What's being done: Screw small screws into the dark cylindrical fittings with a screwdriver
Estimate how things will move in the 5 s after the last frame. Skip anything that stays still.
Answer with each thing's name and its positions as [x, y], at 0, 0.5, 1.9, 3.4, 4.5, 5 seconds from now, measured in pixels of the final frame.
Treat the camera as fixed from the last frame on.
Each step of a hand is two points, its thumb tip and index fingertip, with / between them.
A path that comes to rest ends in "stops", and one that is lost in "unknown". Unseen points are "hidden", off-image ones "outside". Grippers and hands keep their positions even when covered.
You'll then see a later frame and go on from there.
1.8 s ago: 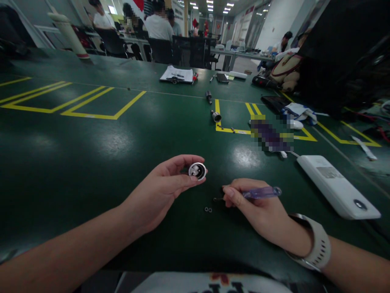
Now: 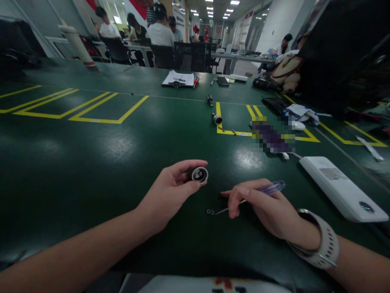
dark cylindrical fitting with metal rim: [199, 175] [203, 172] [206, 188] [208, 178] [209, 187] [210, 188]
purple-handled screwdriver: [253, 196] [252, 217] [249, 240] [270, 236] [251, 235] [249, 235]
left hand: [209, 182]/[207, 165] [208, 180]/[204, 163] [211, 186]/[217, 177] [212, 182]/[208, 168] [212, 185]/[215, 179] [210, 187]/[215, 182]
right hand: [239, 188]/[233, 215] [232, 207]/[227, 227] [227, 222]/[217, 216] [250, 224]/[229, 215] [232, 220]/[218, 218] [230, 219]/[217, 218]

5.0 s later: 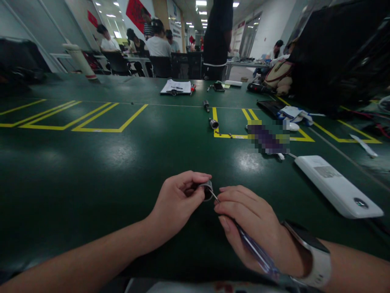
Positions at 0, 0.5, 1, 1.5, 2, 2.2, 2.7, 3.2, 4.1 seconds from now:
dark cylindrical fitting with metal rim: [206, 190] [188, 161] [186, 144] [183, 148] [181, 148] [181, 147] [184, 151] stops
purple-handled screwdriver: [243, 233] [247, 196] [212, 146] [210, 153] [206, 152] [206, 152] [210, 155] [211, 156] [217, 155]
left hand: [206, 189]/[211, 184] [194, 172]/[195, 151] [193, 150]/[187, 142] [193, 150]/[186, 150] [192, 148]/[184, 151] [193, 148]/[185, 151] [192, 151]/[187, 153] stops
right hand: [225, 218]/[213, 218] [226, 186]/[223, 189] [199, 144]/[199, 146] [199, 152]/[195, 154] [201, 149]/[195, 152] [199, 151]/[193, 153] [201, 152]/[195, 157] [201, 153]/[194, 159] [210, 148]/[205, 159]

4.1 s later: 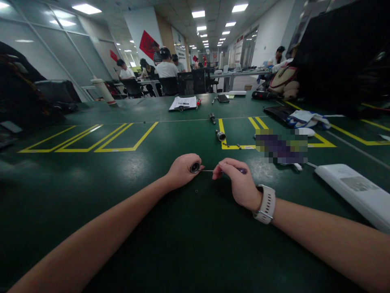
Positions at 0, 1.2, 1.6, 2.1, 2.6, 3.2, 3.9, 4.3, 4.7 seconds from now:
purple-handled screwdriver: [227, 171] [220, 171] [219, 169] [220, 170] [221, 169] [219, 168] [221, 170] [219, 168] [217, 172]
right hand: [219, 164]/[214, 176] [209, 171]/[206, 178] [213, 166]/[208, 170] [210, 169]/[204, 175] [212, 167]/[207, 173] [213, 166]/[208, 170] [211, 170]/[206, 176] [214, 166]/[209, 169] [207, 173]/[201, 177]

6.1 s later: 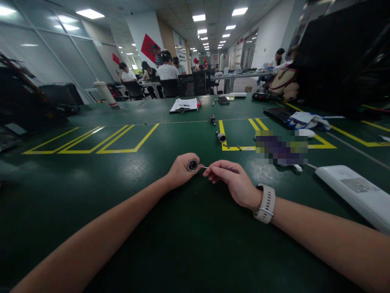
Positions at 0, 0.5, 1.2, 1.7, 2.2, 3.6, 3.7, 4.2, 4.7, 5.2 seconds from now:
right hand: [212, 169]/[207, 172] [210, 172]/[204, 177] [209, 175]/[204, 179] [208, 176]/[202, 178] [208, 175]/[204, 179] [211, 173]/[207, 179] [210, 174]/[206, 179] [214, 167]/[210, 171] [215, 167]/[212, 172] [212, 171]/[208, 175]

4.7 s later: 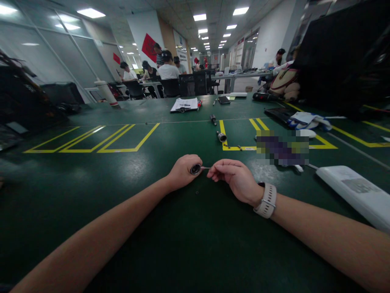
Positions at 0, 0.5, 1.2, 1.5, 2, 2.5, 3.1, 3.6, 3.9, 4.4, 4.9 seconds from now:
purple-handled screwdriver: [222, 168] [222, 170] [222, 169] [223, 170] [223, 169] [223, 169] [225, 169] [221, 171] [222, 174] [224, 169] [218, 178]
right hand: [215, 167]/[213, 172] [212, 171]/[208, 175] [216, 169]/[212, 174] [214, 171]/[210, 176] [215, 168]/[212, 172] [218, 167]/[216, 173] [216, 168]/[213, 174] [212, 172]/[208, 179] [212, 174]/[209, 182] [215, 169]/[212, 175] [210, 178]/[208, 185]

